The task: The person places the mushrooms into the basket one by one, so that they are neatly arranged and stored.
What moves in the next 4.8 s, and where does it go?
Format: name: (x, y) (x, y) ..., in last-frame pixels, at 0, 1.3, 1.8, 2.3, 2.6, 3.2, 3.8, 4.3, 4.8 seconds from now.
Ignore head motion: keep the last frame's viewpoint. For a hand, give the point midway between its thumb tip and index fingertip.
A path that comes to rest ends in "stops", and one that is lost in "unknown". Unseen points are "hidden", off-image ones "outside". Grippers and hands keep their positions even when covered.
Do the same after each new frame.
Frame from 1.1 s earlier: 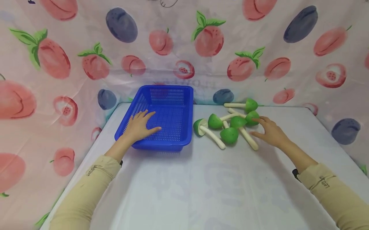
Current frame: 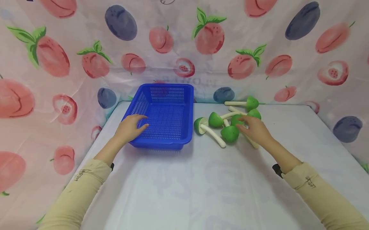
blue plastic basket: (161, 116) (161, 116) (161, 116) (161, 116) (164, 115) (166, 116) (170, 117) stops
green-capped toy mushroom: (208, 130) (208, 130) (208, 130) (207, 129) (208, 126) (214, 110) (204, 93) (183, 81) (167, 88)
right hand: (237, 123) (206, 126) (207, 130) (209, 130) (209, 127) (214, 109) (205, 95) (188, 84) (171, 91)

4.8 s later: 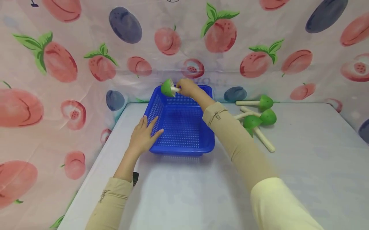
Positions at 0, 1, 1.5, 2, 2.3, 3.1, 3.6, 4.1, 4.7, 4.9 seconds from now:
green-capped toy mushroom: (175, 89) (175, 103) (176, 106) stops
right hand: (179, 92) (177, 104) (180, 106) (179, 97) (174, 90) (182, 73) (205, 87) (229, 108) (247, 130) (249, 130)

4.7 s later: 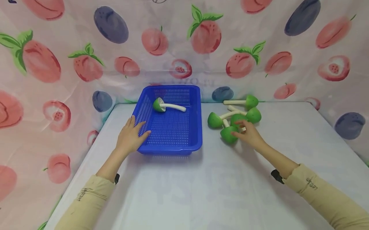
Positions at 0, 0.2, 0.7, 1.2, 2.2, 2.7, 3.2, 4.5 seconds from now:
green-capped toy mushroom: (228, 131) (228, 131) (228, 131) (230, 128) (246, 121) (238, 113) (220, 105) (176, 102)
right hand: (234, 128) (235, 128) (231, 131) (236, 129) (250, 120) (240, 115) (222, 105) (179, 100)

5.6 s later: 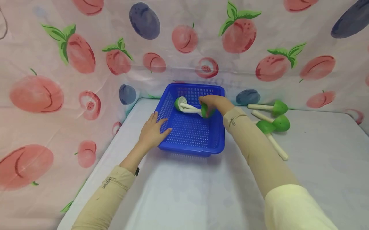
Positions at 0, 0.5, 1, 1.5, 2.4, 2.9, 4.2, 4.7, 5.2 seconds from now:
right hand: (204, 111) (204, 113) (206, 104) (204, 105) (201, 98) (209, 94) (263, 129) (281, 133) (277, 135)

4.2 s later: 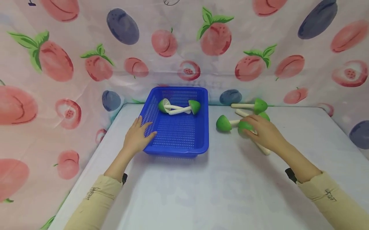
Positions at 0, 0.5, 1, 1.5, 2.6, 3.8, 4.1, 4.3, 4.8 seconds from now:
green-capped toy mushroom: (251, 134) (251, 134) (251, 134) (252, 134) (253, 126) (213, 101) (198, 95) (190, 91) (170, 89)
right hand: (243, 126) (260, 130) (257, 132) (253, 132) (251, 127) (213, 102) (198, 95) (190, 92) (171, 91)

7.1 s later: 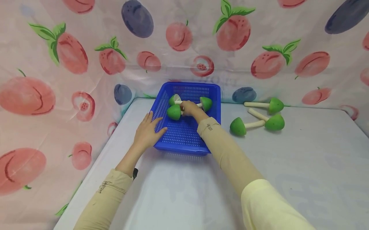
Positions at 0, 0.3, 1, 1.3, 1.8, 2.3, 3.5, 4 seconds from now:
right hand: (182, 114) (181, 112) (183, 99) (176, 96) (190, 95) (220, 105) (236, 125) (235, 127)

